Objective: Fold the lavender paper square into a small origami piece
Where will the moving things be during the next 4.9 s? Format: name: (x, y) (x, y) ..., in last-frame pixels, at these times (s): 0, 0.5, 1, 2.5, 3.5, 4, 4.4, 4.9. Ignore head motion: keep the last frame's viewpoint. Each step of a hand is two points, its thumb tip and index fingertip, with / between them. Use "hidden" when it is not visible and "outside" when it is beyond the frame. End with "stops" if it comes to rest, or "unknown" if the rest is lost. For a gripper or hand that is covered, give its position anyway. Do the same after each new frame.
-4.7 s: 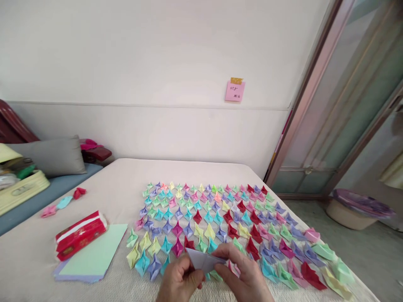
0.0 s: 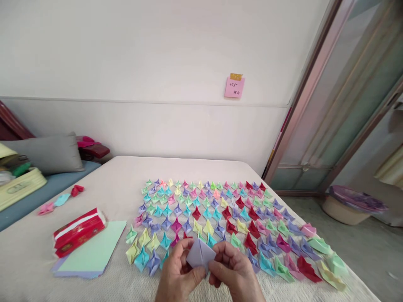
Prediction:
lavender folded paper: (201, 255) (204, 256) (205, 263) (205, 260) (205, 263) (203, 261) (206, 266) (206, 264)
left hand: (208, 263)/(200, 243) (208, 266)/(195, 236) (210, 275)/(204, 257) (196, 264)/(203, 268) (194, 252)/(198, 249) (194, 251)/(196, 245) (196, 254)/(197, 245) (210, 268)/(205, 278)
right hand: (206, 259)/(212, 258) (211, 266)/(210, 249) (209, 268)/(216, 262) (212, 271)/(208, 272) (208, 271)/(210, 265) (211, 263)/(212, 263) (211, 263)/(214, 260) (204, 266)/(209, 277)

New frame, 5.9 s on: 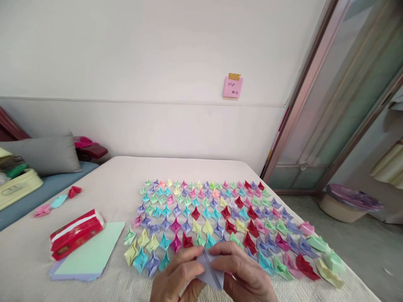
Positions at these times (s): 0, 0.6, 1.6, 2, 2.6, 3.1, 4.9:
lavender folded paper: (210, 271) (204, 260) (204, 256) (205, 261) (199, 266) (201, 269) hidden
left hand: (203, 283)/(204, 273) (201, 262)/(195, 277) (203, 260)/(201, 262) (198, 258)/(203, 257) (205, 266)/(204, 272) (196, 261)/(195, 274) unknown
right hand: (217, 272)/(211, 269) (210, 259)/(217, 270) (208, 255)/(217, 256) (208, 266)/(206, 260) (203, 266)/(204, 274) (207, 269)/(208, 278) unknown

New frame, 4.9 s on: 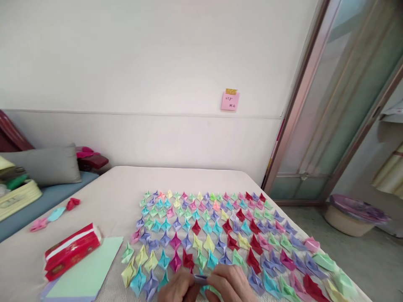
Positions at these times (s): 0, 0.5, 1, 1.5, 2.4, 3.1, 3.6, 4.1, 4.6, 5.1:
lavender folded paper: hidden hidden (206, 301) outside (200, 293) outside (199, 294) (200, 299) (201, 295) (198, 299)

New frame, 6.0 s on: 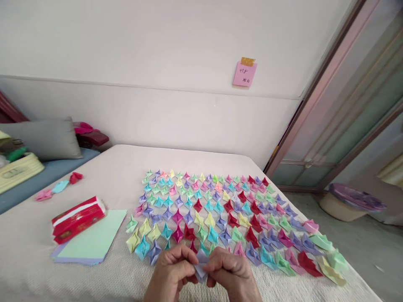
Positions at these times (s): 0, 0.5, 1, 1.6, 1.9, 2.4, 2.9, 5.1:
lavender folded paper: (201, 266) (201, 263) (203, 262) (202, 259) (204, 260) (202, 252) (212, 254) (207, 266)
left hand: (194, 268)/(196, 265) (197, 266)/(195, 264) (199, 266)/(194, 270) (203, 260)/(193, 274) (202, 256)/(196, 277) (201, 256)/(194, 269) (197, 267)/(209, 265) (207, 271)/(202, 274)
right hand: (208, 271)/(206, 274) (210, 269)/(205, 263) (203, 263)/(211, 272) (204, 263)/(212, 271) (203, 262)/(209, 271) (204, 250)/(206, 263) (210, 253)/(213, 264) (210, 270)/(210, 271)

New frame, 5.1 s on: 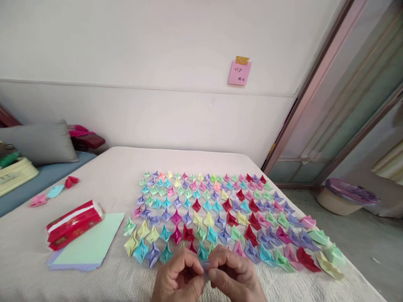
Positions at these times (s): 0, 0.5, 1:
left hand: (205, 273)/(201, 276) (206, 270)/(202, 281) (210, 273)/(203, 287)
right hand: (208, 272)/(208, 273) (210, 272)/(210, 278) (208, 268)/(213, 284)

